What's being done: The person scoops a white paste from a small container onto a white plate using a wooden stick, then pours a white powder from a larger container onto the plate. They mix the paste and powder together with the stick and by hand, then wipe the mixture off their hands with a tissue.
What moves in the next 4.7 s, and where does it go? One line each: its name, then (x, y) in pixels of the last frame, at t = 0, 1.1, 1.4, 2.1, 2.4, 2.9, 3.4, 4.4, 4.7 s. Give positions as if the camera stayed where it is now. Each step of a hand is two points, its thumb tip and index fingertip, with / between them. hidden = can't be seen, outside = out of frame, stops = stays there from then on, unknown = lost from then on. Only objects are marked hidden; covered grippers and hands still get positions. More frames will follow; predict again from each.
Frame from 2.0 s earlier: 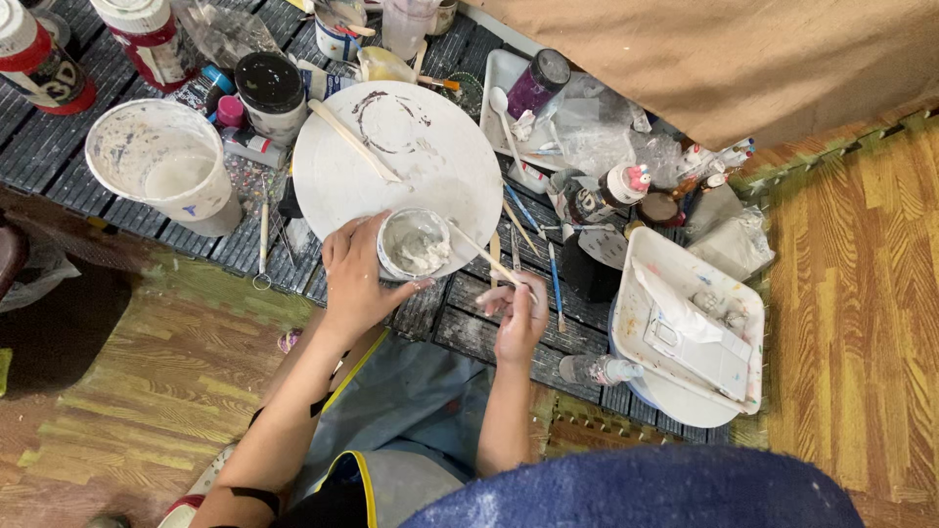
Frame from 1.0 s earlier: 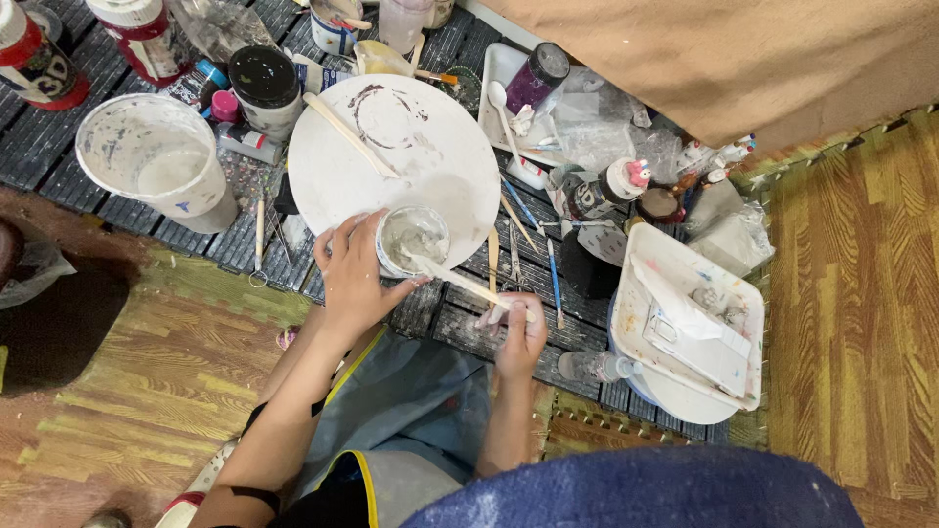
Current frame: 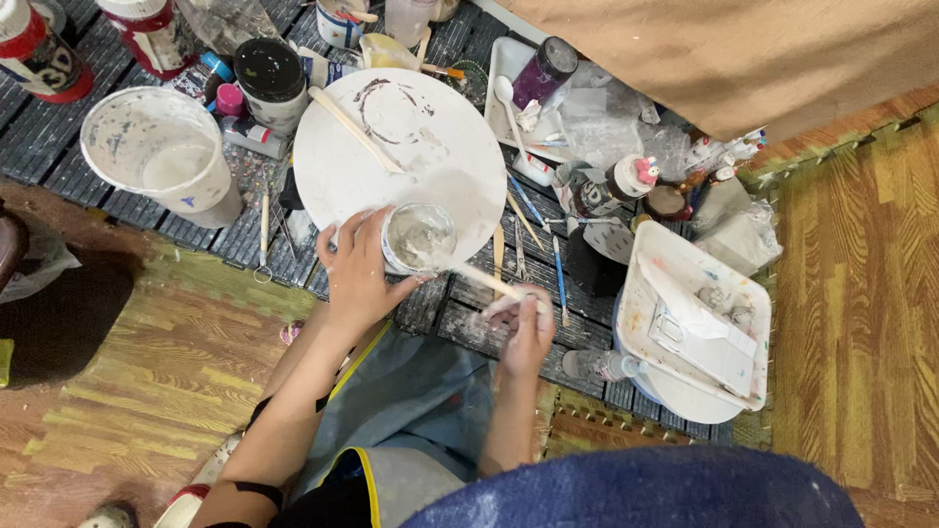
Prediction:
small jar of white paste: (418, 241) (427, 240) (431, 241) (422, 241) (412, 240) (410, 242) (396, 235) (404, 244) (406, 255)
flat wooden stick: (481, 277) (477, 281) (510, 270) (485, 274) (533, 259) (516, 261) (474, 248) (479, 264) (460, 273)
left hand: (429, 278)/(390, 210) (439, 278)/(394, 213) (430, 282)/(393, 215) (447, 274)/(390, 196) (436, 275)/(383, 204) (432, 280)/(383, 207) (412, 262)/(371, 201) (423, 286)/(371, 210) (419, 300)/(382, 221)
right hand: (527, 294)/(513, 291) (520, 302)/(502, 300) (561, 303)/(533, 288) (545, 302)/(520, 299) (580, 296)/(565, 295) (552, 282)/(527, 278) (521, 271)/(495, 269) (535, 306)/(503, 287) (520, 304)/(496, 300)

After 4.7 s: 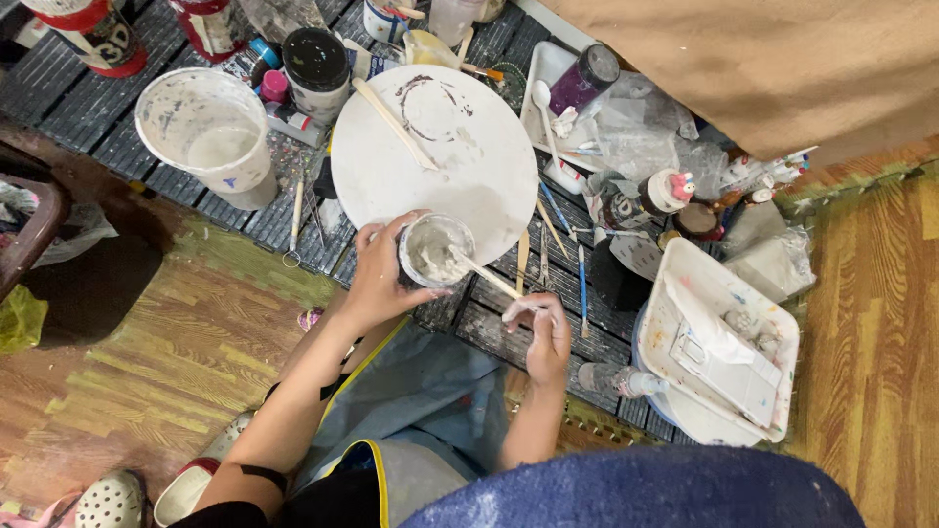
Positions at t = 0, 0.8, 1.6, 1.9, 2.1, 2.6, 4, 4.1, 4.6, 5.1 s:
small jar of white paste: (436, 252) (432, 255) (432, 254) (435, 253) (434, 254) (436, 256) (463, 203) (458, 200) (461, 202) (455, 198)
flat wooden stick: (487, 274) (539, 285) (522, 281) (510, 272) (510, 275) (512, 250) (510, 207) (507, 202) (493, 208) (510, 187)
large paint-speckled plastic cup: (210, 138) (210, 138) (210, 138) (210, 138) (210, 138) (210, 138) (210, 138) (210, 138) (210, 138) (222, 157)
left hand: (445, 298)/(415, 216) (441, 298)/(413, 217) (443, 297)/(414, 216) (445, 296)/(417, 215) (446, 294)/(417, 215) (445, 295)/(420, 218) (475, 242)/(446, 163) (477, 238)/(434, 162) (478, 240)/(436, 168) (287, 191)/(222, 164)
right hand: (546, 310)/(521, 304) (590, 299)/(570, 301) (564, 302)/(552, 297) (545, 299)/(533, 290) (548, 302)/(534, 296) (557, 268)/(540, 263) (533, 198)/(521, 210) (533, 190)/(518, 204) (519, 199)/(506, 202) (595, 210)/(588, 187)

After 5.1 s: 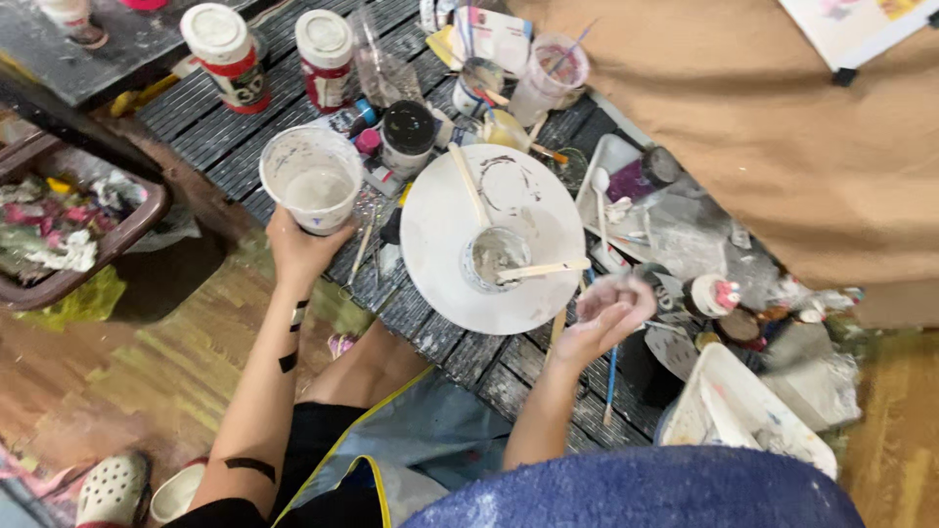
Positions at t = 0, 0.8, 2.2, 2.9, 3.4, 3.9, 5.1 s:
small jar of white paste: (496, 260) (496, 260) (496, 260) (531, 246) (557, 212) stops
flat wooden stick: (543, 268) (543, 268) (543, 268) (589, 252) (613, 211) stops
large paint-speckled plastic cup: (312, 180) (432, 340) (420, 357) (452, 228) (523, 156) (532, 152) (551, 149)
left hand: (355, 218)/(311, 185) (420, 341)/(410, 299) (413, 339)/(413, 310) (431, 211)/(421, 175) (484, 153)/(515, 111) (481, 135)/(531, 108) (521, 116)/(563, 117)
right hand: (625, 310)/(625, 285) (381, 357)/(423, 311) (411, 376)/(446, 331) (498, 267)/(581, 237) (523, 235)/(602, 208) stops

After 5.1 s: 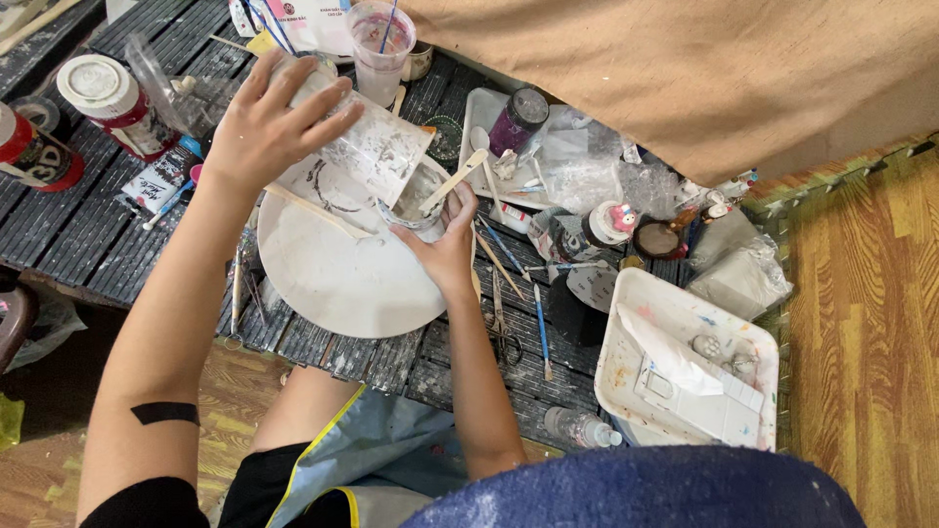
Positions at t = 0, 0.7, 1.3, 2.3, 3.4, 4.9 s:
small jar of white paste: (418, 202) (414, 209) (412, 212) (408, 205) (98, 272) (77, 275)
flat wooden stick: (453, 180) (453, 184) (450, 182) (448, 193) (124, 257) hidden
flat wooden stick: (318, 211) (318, 211) (318, 211) (318, 211) (318, 211) (449, 230)
large paint-speckled plastic cup: (364, 139) (376, 134) (374, 139) (297, 218) outside (312, 198)
left hand: (325, 113)/(361, 101) (339, 102)/(386, 102) (333, 111)/(381, 106) (291, 198)/(235, 167) (22, 380)/outside (311, 195)/(348, 192)
right hand: (392, 228)/(457, 179) (391, 231)/(456, 182) (387, 229)/(451, 180) (383, 231)/(448, 187) (83, 308)/(147, 229) (430, 219)/(431, 211)

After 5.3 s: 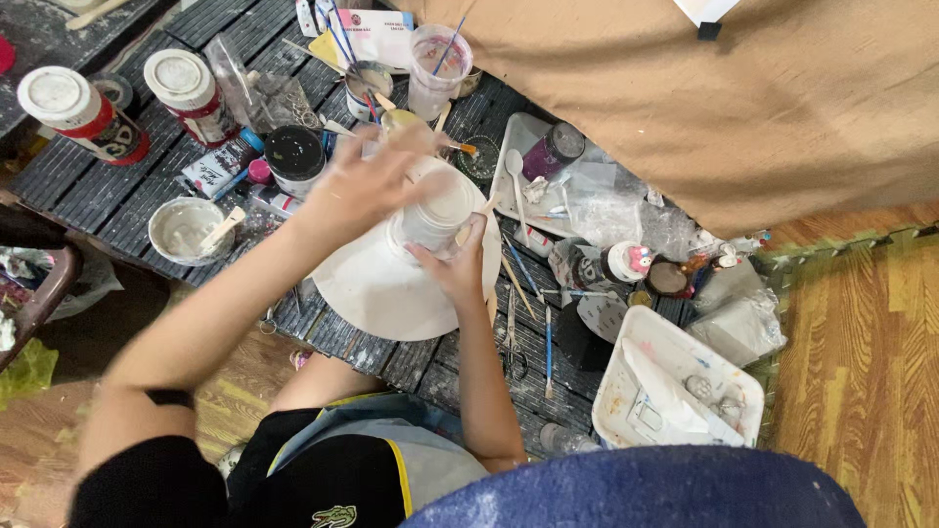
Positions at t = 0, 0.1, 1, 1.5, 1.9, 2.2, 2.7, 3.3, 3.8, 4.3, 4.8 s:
left hand: (403, 189)/(440, 167) (404, 217)/(393, 127) (453, 228)/(432, 151) (451, 222)/(427, 160) (473, 200)/(427, 130) (474, 214)/(451, 168) (457, 234)/(434, 158) (443, 218)/(439, 173) (457, 204)/(433, 175) (445, 250)/(394, 186) (438, 219)/(405, 175)
right hand: (409, 248)/(456, 218) (411, 245)/(455, 219) (418, 243)/(461, 230) (419, 246)/(461, 234) (413, 253)/(453, 232) (409, 256)/(461, 212) (407, 251)/(454, 225) (427, 256)/(464, 228) (451, 252)/(465, 231) (425, 251)/(448, 237) (453, 248)/(466, 251)

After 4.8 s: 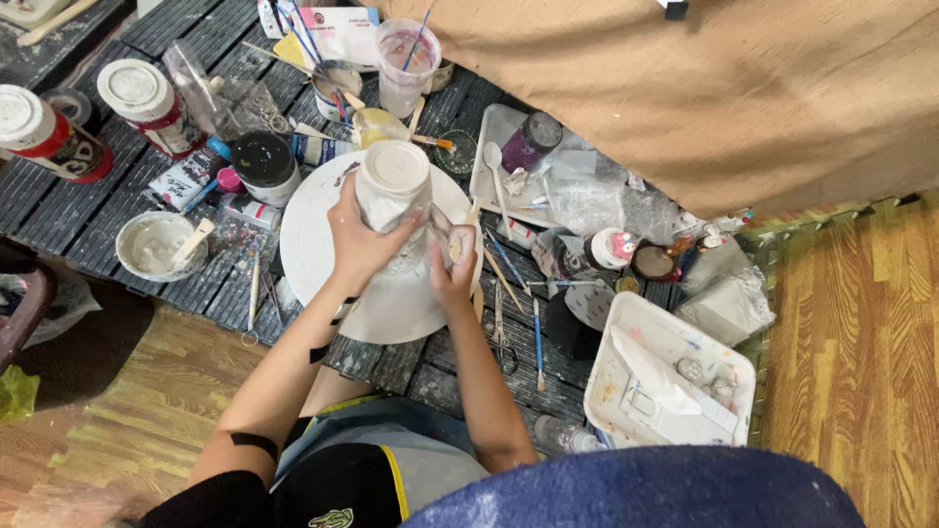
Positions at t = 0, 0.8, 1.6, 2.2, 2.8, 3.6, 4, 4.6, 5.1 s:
flat wooden stick: (465, 227) (481, 248) (437, 273) (461, 283) (431, 283) (411, 244) (431, 237) (449, 258) (400, 265)
large paint-speckled plastic cup: (395, 198) (299, 187) (295, 193) (296, 194) (294, 197) (298, 192) (308, 194) (342, 196) (349, 197)
left hand: (417, 215)/(380, 171) (279, 177)/(295, 168) (281, 195)/(277, 176) (279, 199)/(283, 182) (273, 199)/(291, 178) (279, 195)/(295, 181) (287, 197)/(299, 178) (300, 176)/(343, 163) (310, 129)/(345, 140)
right hand: (436, 243)/(449, 245) (506, 259)/(487, 228) (450, 281)/(450, 283) (471, 285)/(473, 287) (429, 298)/(442, 309) (409, 250)/(420, 257) (443, 223)/(448, 234) (486, 278)/(475, 278) (427, 283)/(420, 272)

